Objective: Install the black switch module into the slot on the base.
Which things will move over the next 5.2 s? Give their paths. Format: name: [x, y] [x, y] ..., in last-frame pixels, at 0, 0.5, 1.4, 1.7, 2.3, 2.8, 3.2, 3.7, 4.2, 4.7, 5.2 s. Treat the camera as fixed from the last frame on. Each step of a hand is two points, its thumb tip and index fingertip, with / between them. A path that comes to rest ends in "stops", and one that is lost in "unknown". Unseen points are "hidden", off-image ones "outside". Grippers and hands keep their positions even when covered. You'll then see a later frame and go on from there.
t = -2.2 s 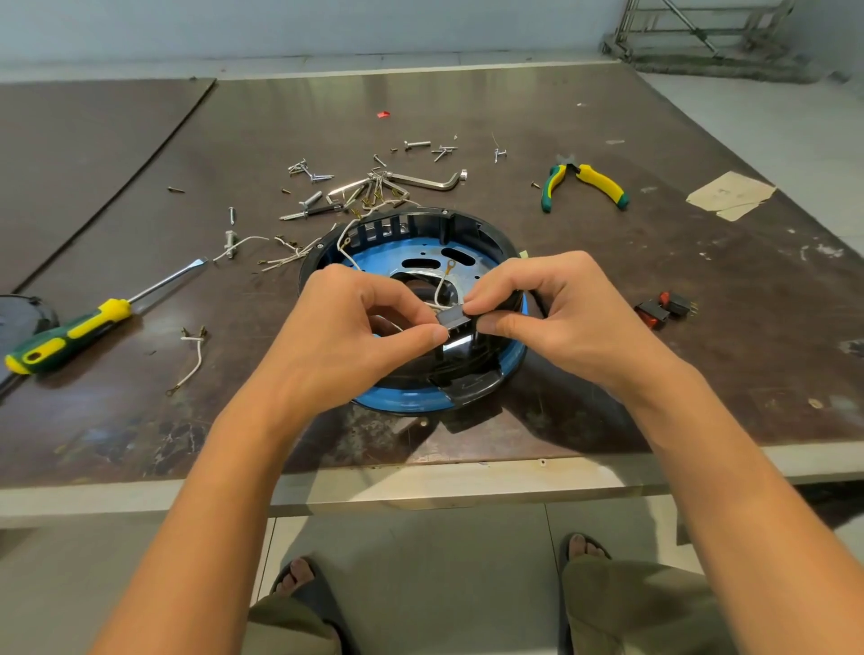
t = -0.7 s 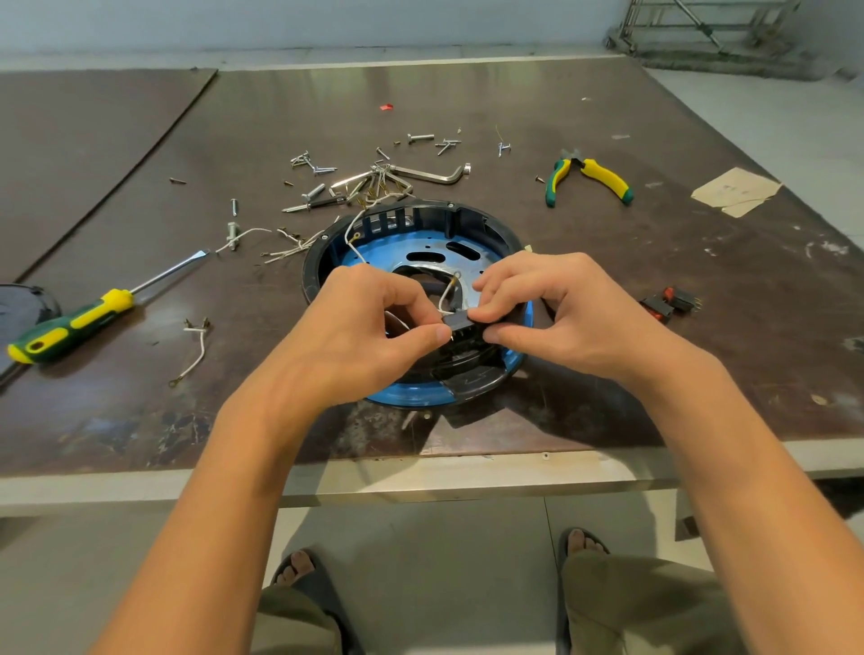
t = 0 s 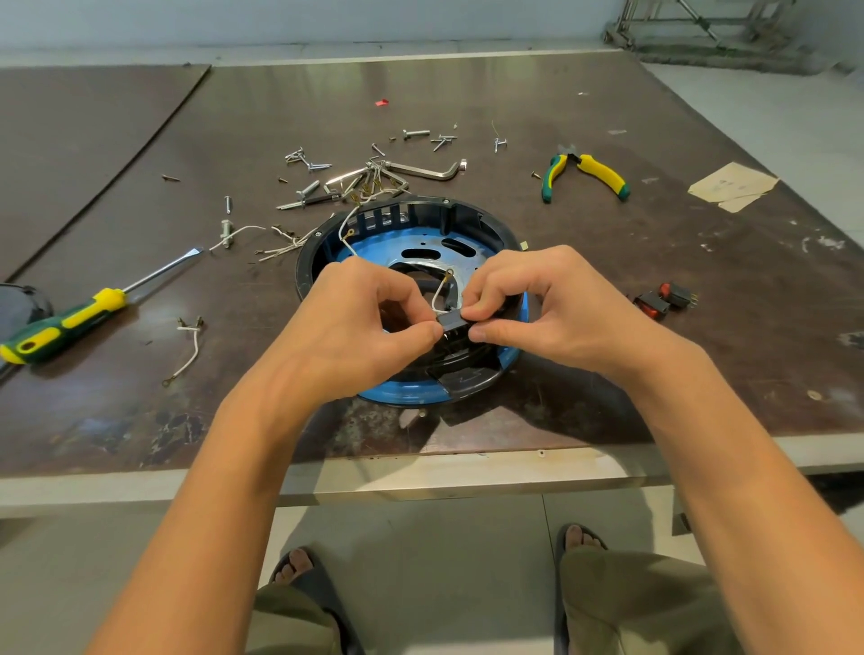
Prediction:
black switch module: [454, 321] [454, 323] [456, 327] [450, 330] [449, 328] [454, 326] [455, 327] [415, 337] [411, 336] [391, 336] hidden
left hand: [436, 324]/[434, 334] [437, 326]/[433, 335] [458, 353]/[464, 303] [461, 359]/[461, 321] [460, 360]/[464, 309] [462, 344]/[461, 312] [461, 352]/[461, 312] [404, 364]/[425, 322] [400, 368]/[426, 318] [382, 353]/[411, 316] [407, 328]/[408, 317]
right hand: [471, 332]/[470, 321] [473, 334]/[467, 323] [479, 296]/[460, 286] [462, 312]/[451, 302] [459, 316]/[442, 311] [473, 343]/[457, 323] [473, 345]/[458, 318] [442, 365]/[446, 341] [437, 364]/[420, 326] [438, 368]/[452, 347] [468, 294]/[467, 265]

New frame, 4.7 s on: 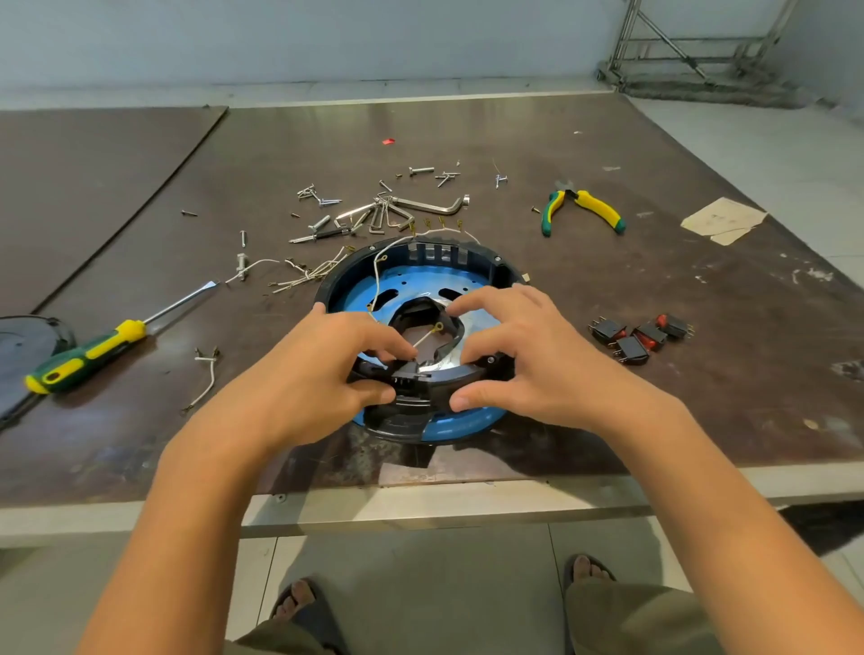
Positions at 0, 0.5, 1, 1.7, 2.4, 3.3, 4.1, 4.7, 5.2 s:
round blue and black base: [424, 339] [410, 338] [395, 352] [394, 352] [392, 348] [397, 335] [383, 349] stops
black switch module: [404, 370] hidden hidden hidden hidden [301, 300] stops
black and red rocker switch: [630, 350] [630, 350] [630, 350] [630, 350] [630, 350] [630, 350] [635, 343] [639, 338] [529, 332]
white wire with brass terminals: [416, 234] [416, 234] [416, 234] [407, 242] [406, 285] [378, 288] stops
left hand: [393, 384]/[421, 348] [419, 362]/[418, 350] [374, 327]/[364, 293] [359, 334]/[353, 325] [322, 328]/[353, 285] [500, 360]/[469, 335] [498, 373]/[473, 297] [497, 363]/[454, 358] [490, 373]/[474, 317]
right hand: [447, 399]/[459, 378] [474, 328]/[473, 300] [478, 313]/[479, 277] [485, 247]/[472, 235] [452, 316]/[452, 318] [453, 381]/[464, 348] [555, 323]/[547, 287] [622, 346]/[612, 306] [512, 358]/[510, 326]

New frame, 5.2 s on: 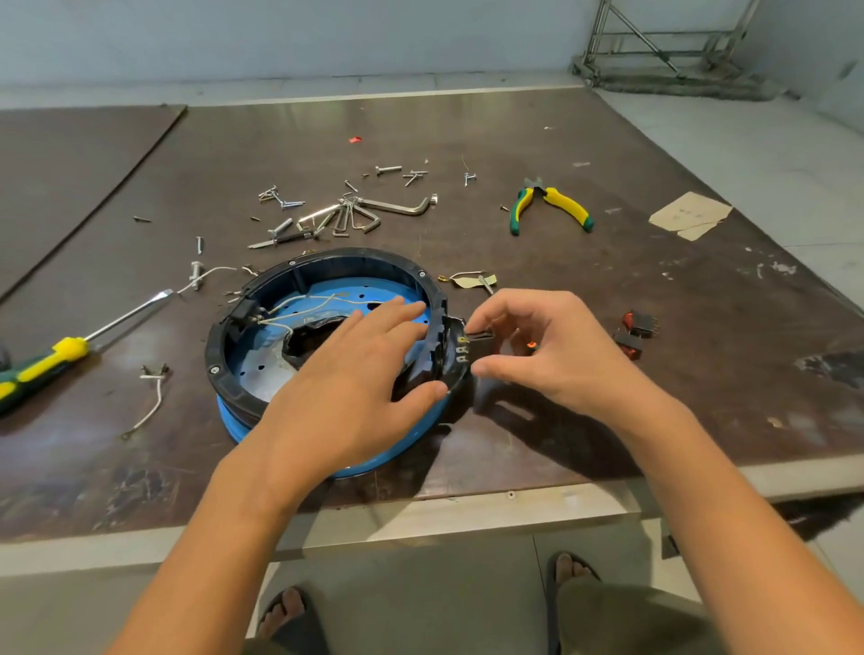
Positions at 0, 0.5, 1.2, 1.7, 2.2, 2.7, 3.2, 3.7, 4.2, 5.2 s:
black and red rocker switch: [477, 346] [447, 365] [437, 363] [433, 365] [425, 360] [426, 364] hidden hidden hidden hidden
black and red rocker switch: [573, 331] [573, 331] [573, 331] [573, 331] [573, 331] [573, 331] [576, 326] [491, 322] [449, 341] [440, 340]
left hand: [448, 384]/[434, 325] [462, 383]/[415, 356] [430, 312]/[394, 377] [401, 337]/[419, 336] [440, 360]/[429, 355] [445, 366]/[419, 361] [447, 355]/[419, 317] [443, 361]/[420, 328] [445, 358]/[428, 313] [446, 361]/[427, 324]
right hand: [472, 367]/[467, 334] [449, 371]/[443, 351] [465, 362]/[443, 340] [446, 370]/[442, 355] [438, 359]/[434, 339] [437, 359]/[436, 335] [559, 338]/[564, 307] [484, 350]/[484, 284] [449, 344]/[435, 296] [437, 350]/[428, 299]

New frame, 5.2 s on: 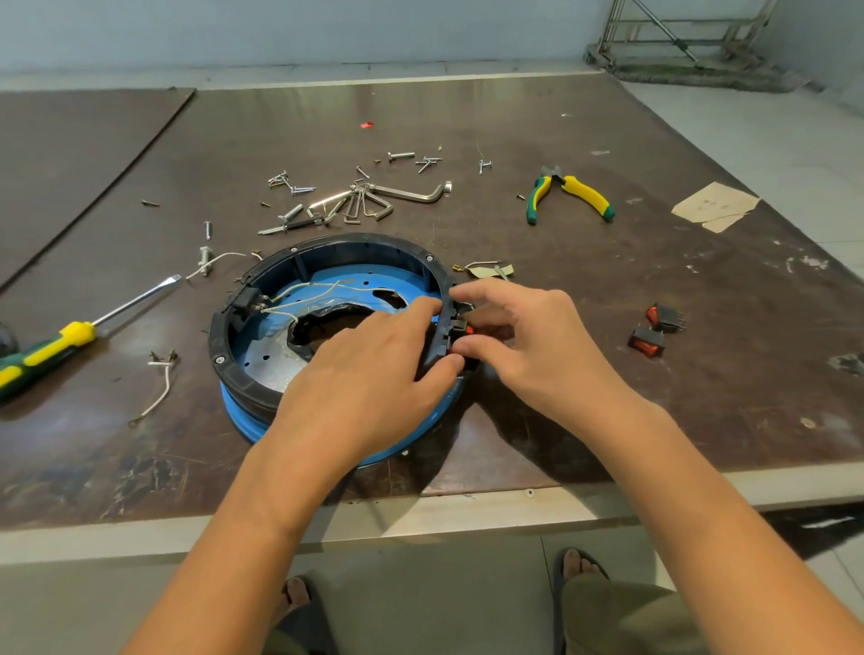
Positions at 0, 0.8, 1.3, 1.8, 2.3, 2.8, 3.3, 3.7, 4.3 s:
black and red rocker switch: [647, 342] [647, 342] [647, 342] [622, 325] [559, 302] [493, 298] [471, 318] [466, 318] [462, 317]
left hand: [465, 352]/[445, 314] [462, 353]/[444, 319] [461, 354]/[445, 309] [462, 355]/[443, 329] [466, 355]/[442, 328] [468, 359]/[449, 328] [468, 361]/[462, 320] [474, 381]/[467, 313] [471, 401]/[449, 284]
right hand: [455, 341]/[446, 287] [466, 331]/[456, 322] [488, 318]/[475, 307] [617, 352]/[603, 314] [576, 298]/[555, 268] [514, 304]/[494, 266] [491, 330]/[470, 301] [479, 330]/[466, 296] [472, 317]/[458, 299]

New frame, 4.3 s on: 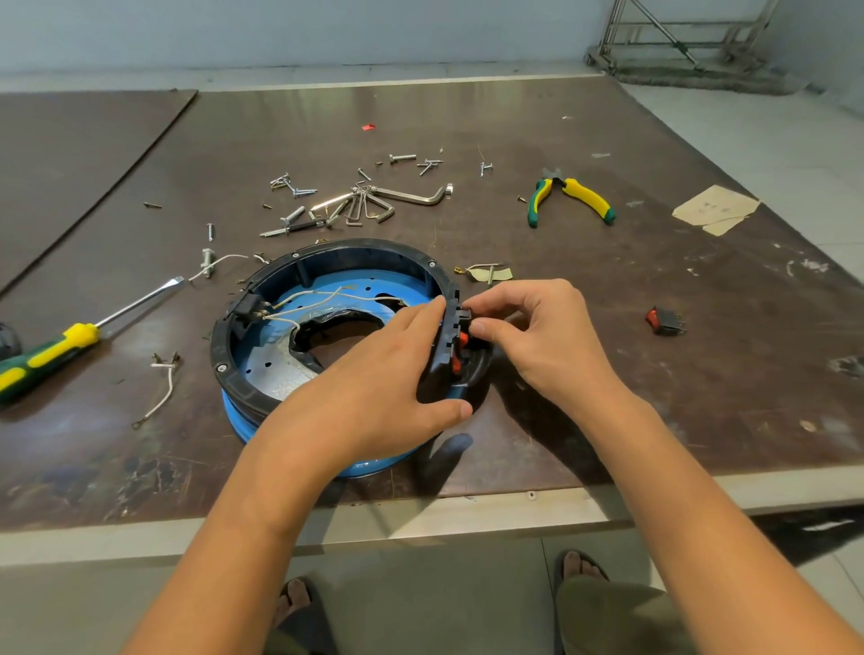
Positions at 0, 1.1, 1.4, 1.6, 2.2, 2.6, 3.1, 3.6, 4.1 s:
black and red rocker switch: [663, 321] [521, 300] [485, 298] [473, 300] stops
left hand: [474, 403]/[451, 287] [470, 361]/[454, 273] [470, 364]/[452, 275] [468, 365]/[444, 281] [470, 371]/[444, 281] [472, 371]/[445, 279] [472, 371]/[445, 279] [471, 374]/[441, 280] [473, 380]/[447, 274]
right hand: [474, 320]/[460, 302] [533, 289]/[511, 269] [509, 281]/[482, 272] [499, 291]/[478, 275] [496, 300]/[481, 272] [493, 299]/[481, 261] [474, 304]/[470, 276] [478, 306]/[474, 285] [475, 309]/[470, 287]

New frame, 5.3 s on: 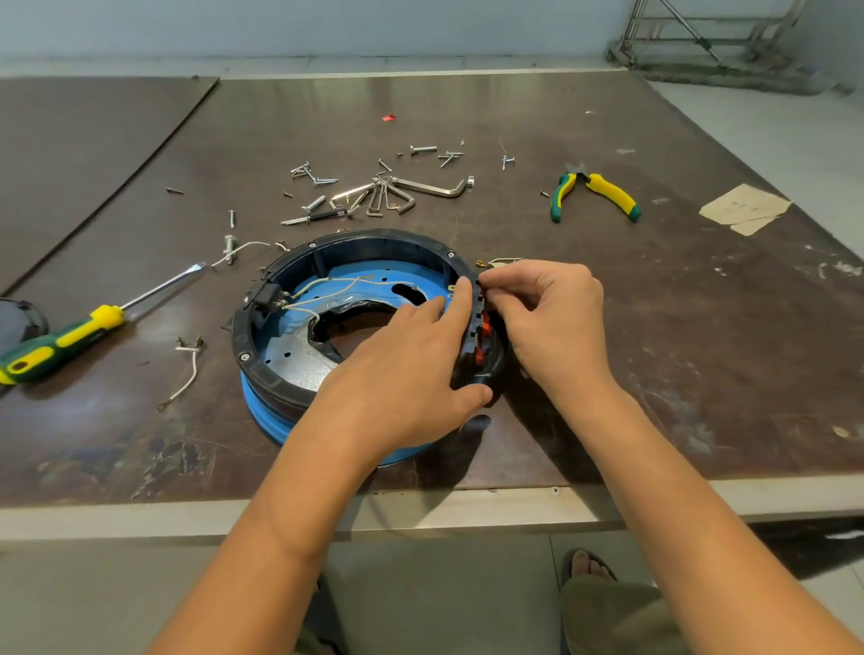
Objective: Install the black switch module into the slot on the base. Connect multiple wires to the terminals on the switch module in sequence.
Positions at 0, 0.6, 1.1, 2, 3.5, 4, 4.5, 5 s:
round blue and black base: [362, 344] [361, 347] [380, 368] [424, 416] [456, 419] stops
black and red rocker switch: [482, 294] [464, 290] [424, 290] stops
white wire with brass terminals: [358, 281] [358, 281] [358, 281] [358, 281] [454, 339] [459, 319] [458, 325] [457, 330]
left hand: [495, 380]/[474, 259] [502, 352]/[450, 264] [371, 307]/[421, 258] [341, 327]/[336, 331] [422, 319]/[423, 319] [432, 319]/[424, 323] [424, 305]/[411, 311] [424, 326]/[417, 321]
right hand: [496, 288]/[481, 268] [468, 282]/[473, 260] [466, 308]/[472, 293] [505, 310]/[467, 273] [497, 329]/[500, 341] [501, 311]/[499, 329] [491, 326]/[498, 345] [491, 320]/[493, 342]

